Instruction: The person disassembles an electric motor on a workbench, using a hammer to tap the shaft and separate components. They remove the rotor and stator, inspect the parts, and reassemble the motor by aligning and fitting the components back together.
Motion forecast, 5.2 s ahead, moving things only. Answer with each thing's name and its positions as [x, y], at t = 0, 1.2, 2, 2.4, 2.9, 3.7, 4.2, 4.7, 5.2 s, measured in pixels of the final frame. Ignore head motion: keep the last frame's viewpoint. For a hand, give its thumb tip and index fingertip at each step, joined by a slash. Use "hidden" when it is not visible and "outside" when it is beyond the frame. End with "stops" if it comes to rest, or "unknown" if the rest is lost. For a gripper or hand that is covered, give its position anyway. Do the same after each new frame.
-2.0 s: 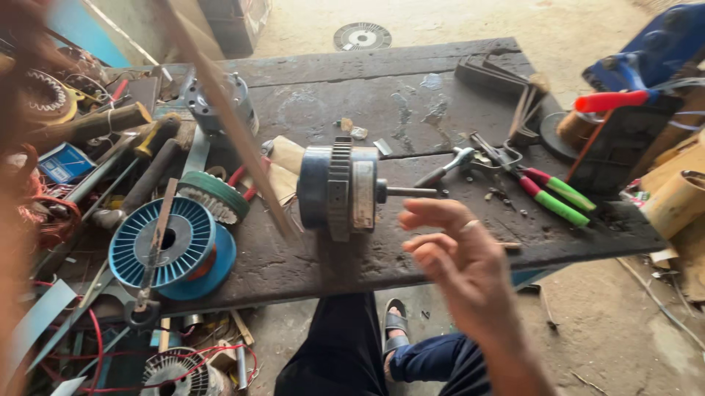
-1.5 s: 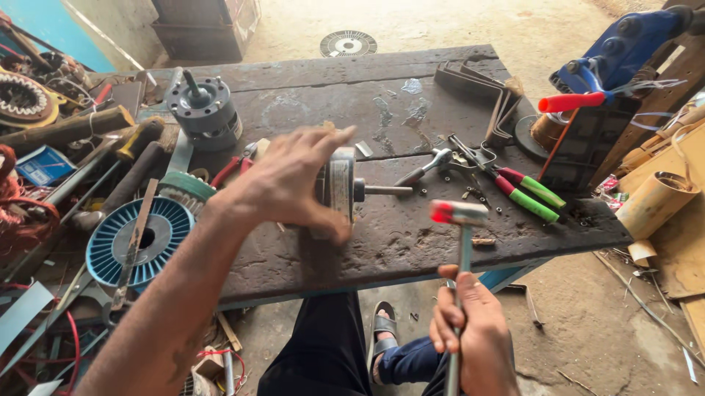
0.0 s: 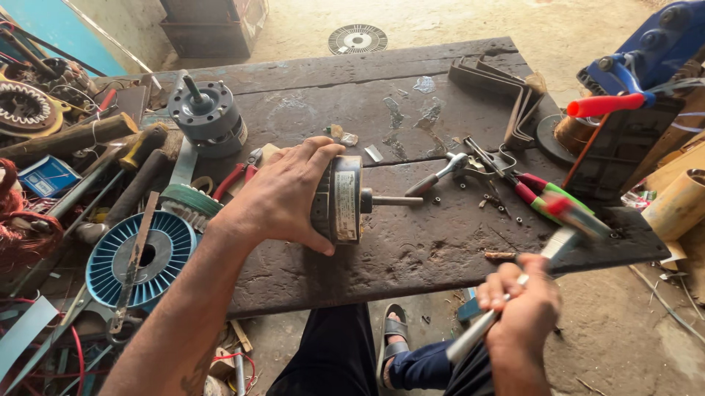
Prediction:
metal hammer with red tip: [536, 264] [546, 267] [538, 273] [484, 253] [477, 252] [476, 259] [468, 276] [452, 278] [454, 275]
ribbed motor stator with windings: [323, 200] [320, 199] [314, 204] [315, 195] [345, 185] [322, 203] [311, 203] [318, 197] [319, 199]
rotor and shaft with blue end cap: hidden hidden hidden hidden [317, 208] [300, 211] hidden hidden hidden
silver motor end cap with label: [348, 199] [344, 198] [338, 202] [339, 194] [372, 174] [349, 194] [339, 205] [346, 201] [347, 201]
left hand: [327, 255]/[341, 144] [321, 253]/[333, 145] [317, 257]/[326, 147] [321, 249]/[332, 141] [356, 221]/[328, 163] [311, 268]/[338, 146] [299, 253]/[353, 146] [308, 252]/[329, 138] [313, 248]/[331, 138]
right hand: [526, 249]/[514, 272] [521, 234]/[505, 249] [541, 252]/[526, 260] [474, 246]/[464, 244] [472, 239]/[457, 236] [466, 251]/[456, 246] [489, 251]/[469, 271] [471, 265]/[452, 292] [477, 258]/[454, 285]

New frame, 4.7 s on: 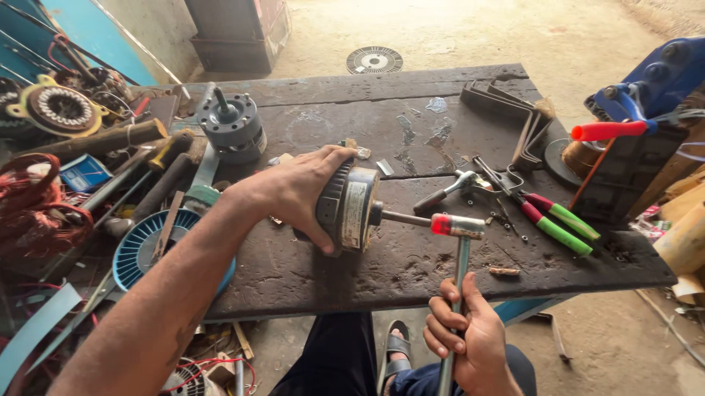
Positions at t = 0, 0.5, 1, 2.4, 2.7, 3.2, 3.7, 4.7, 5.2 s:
metal hammer with red tip: [458, 286] [460, 284] [464, 285] [556, 296] [492, 282] [533, 290] [453, 287] [483, 271] [485, 288]
ribbed motor stator with windings: [333, 205] [336, 204] [327, 198] [321, 204] [310, 200] [311, 202] [303, 200] [283, 197] [294, 196]
silver motor end cap with label: [359, 209] [362, 208] [354, 201] [347, 208] [337, 202] [337, 205] [330, 203] [312, 199] [320, 198]
left hand: [323, 253]/[347, 149] [327, 249]/[349, 148] [324, 248]/[350, 146] [315, 250]/[341, 149] [311, 247]/[332, 146] [306, 245]/[327, 147] [296, 242]/[319, 144] [285, 245]/[307, 145] [296, 238]/[315, 144]
right hand: [477, 275]/[458, 299] [483, 269]/[460, 293] [488, 273]/[468, 301] [580, 291]/[530, 296] [520, 265]/[484, 285] [548, 279]/[507, 287] [491, 259]/[451, 291] [517, 252]/[480, 280] [508, 271]/[489, 309]

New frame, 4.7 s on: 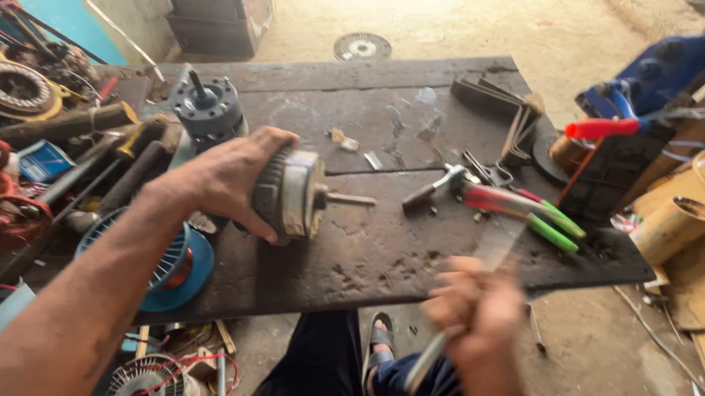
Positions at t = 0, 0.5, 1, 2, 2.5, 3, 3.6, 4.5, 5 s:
metal hammer with red tip: [479, 275] [480, 293] [523, 317] [562, 312] [419, 291] [467, 292] [418, 284] [384, 319] [384, 319]
ribbed motor stator with windings: [271, 194] [282, 192] [309, 216] [297, 208] [286, 206] [270, 207] [271, 207] [247, 200] [259, 208]
silver motor end cap with label: [302, 196] [311, 195] [340, 218] [327, 207] [319, 204] [305, 204] [309, 205] [267, 205] [288, 206]
left hand: [272, 244]/[297, 137] [284, 238]/[306, 137] [309, 261]/[336, 153] [294, 254]/[329, 155] [286, 254]/[319, 155] [275, 256]/[310, 153] [276, 260]/[316, 157] [206, 259]/[231, 141] [221, 260]/[236, 137]
right hand: [514, 256]/[476, 285] [502, 274]/[483, 314] [543, 317]/[502, 330] [575, 284]/[526, 300] [497, 269]/[469, 287] [486, 264]/[460, 293] [445, 264]/[423, 291] [255, 268]/[268, 147] [277, 252]/[270, 159]

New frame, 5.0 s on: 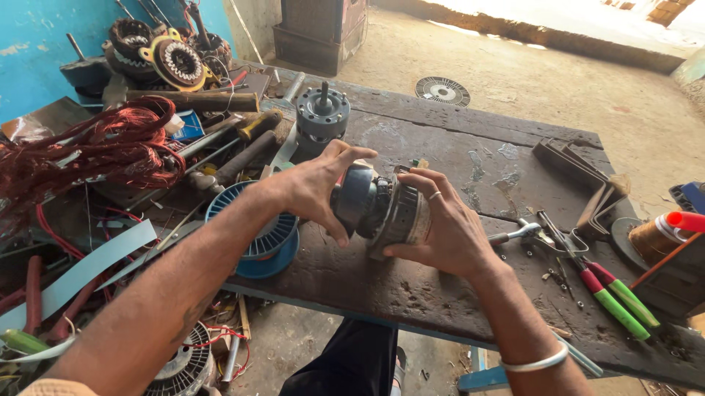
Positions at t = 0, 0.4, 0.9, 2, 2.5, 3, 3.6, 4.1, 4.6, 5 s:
ribbed motor stator with windings: [393, 216] [413, 213] [405, 224] [412, 217] [401, 213] stops
rotor and shaft with blue end cap: [356, 199] [374, 221] [367, 250] [311, 326] [275, 375] [326, 344] [361, 306] [436, 302] [532, 259] [483, 174]
silver motor end cap with label: [418, 220] [439, 214] [439, 212] [443, 217] [432, 204] stops
left hand: [339, 250]/[374, 152] [380, 285]/[361, 165] [407, 310]/[325, 203] [339, 380]/[264, 283] outside/[254, 288] outside/[287, 292] [389, 369]/[312, 255] [449, 372]/[391, 251] [458, 321]/[421, 237] [349, 203]/[354, 172]
right hand: [387, 257]/[404, 177] [424, 261]/[404, 184] [416, 275]/[401, 193] [425, 266]/[422, 189] [443, 258]/[461, 189] [482, 292]/[490, 240] [436, 343]/[439, 289] [529, 307]/[512, 268] [589, 189]/[586, 188] [511, 142]/[511, 139]

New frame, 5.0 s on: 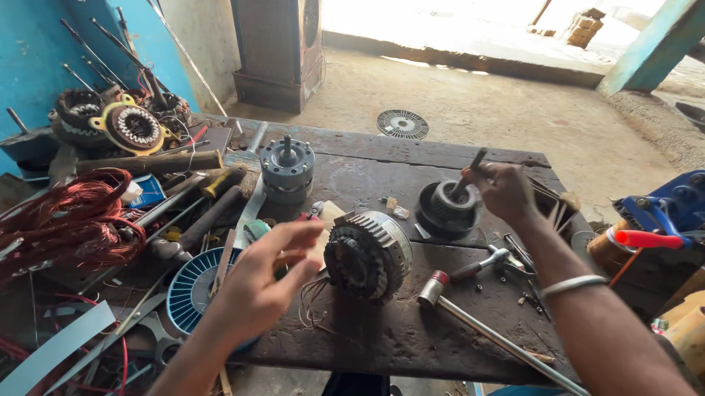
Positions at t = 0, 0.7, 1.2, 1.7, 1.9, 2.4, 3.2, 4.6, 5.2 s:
metal hammer with red tip: [492, 335] [529, 352] outside [680, 368] [651, 342] [531, 302] [603, 350] [554, 356] [554, 356]
ribbed motor stator with windings: [366, 257] [396, 265] [396, 273] [393, 272] [395, 270] [391, 266] [398, 275] [403, 278] [420, 300]
silver motor end cap with label: [395, 243] [375, 238] [368, 264] [366, 261] [366, 260] [364, 257] [358, 250] [368, 237] [398, 251]
left hand: [317, 262]/[320, 227] [405, 268]/[371, 242] [362, 326]/[393, 216] [363, 318]/[411, 219] [360, 316]/[413, 218] [358, 314]/[415, 218] [356, 301]/[379, 202] [373, 259]/[351, 237] [402, 276]/[381, 248]
right hand: [470, 175]/[470, 172] [476, 311]/[478, 291] [593, 295]/[582, 282] [572, 321]/[569, 317] [569, 311]/[569, 311] [476, 281]/[480, 280] [540, 312]/[541, 305] [398, 331]/[429, 253] [410, 350]/[462, 300]

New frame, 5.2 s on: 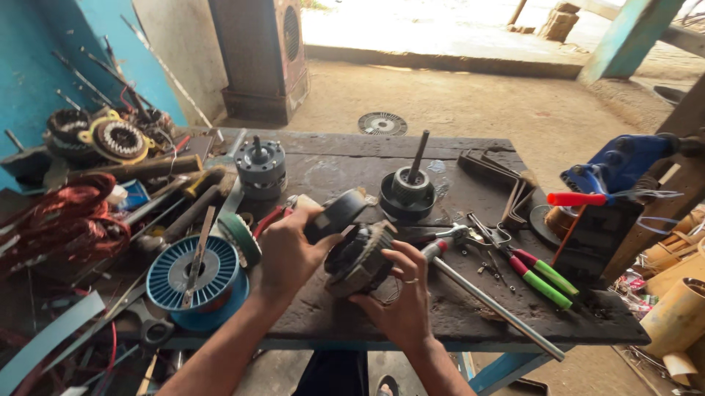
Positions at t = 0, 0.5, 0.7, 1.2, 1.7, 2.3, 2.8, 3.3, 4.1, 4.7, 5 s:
ribbed motor stator with windings: [361, 259] [353, 260] [348, 256] [353, 253] [378, 258] [384, 258] [386, 259] [390, 260] [382, 263] stops
silver motor end cap with label: [336, 216] [334, 220] [327, 213] [335, 220] [339, 228] [339, 238] [328, 261] [329, 255] [346, 196] [289, 253] [312, 282]
left hand: [339, 235]/[319, 213] [319, 230]/[310, 220] [310, 213]/[301, 215] [300, 232]/[316, 219] [329, 234]/[333, 225] [340, 233]/[330, 232] [342, 230]/[328, 230] [331, 300]/[353, 213] [351, 247]/[368, 168] [278, 212]/[299, 212] [309, 250]/[326, 234]
right hand: [347, 296]/[384, 246] [343, 295]/[377, 249] [340, 295]/[373, 250] [348, 286]/[388, 241] [388, 292]/[418, 235] [396, 274]/[424, 236] [390, 275]/[421, 237] [372, 296]/[428, 236] [372, 301]/[417, 247] [413, 270]/[434, 244] [385, 274]/[394, 240]

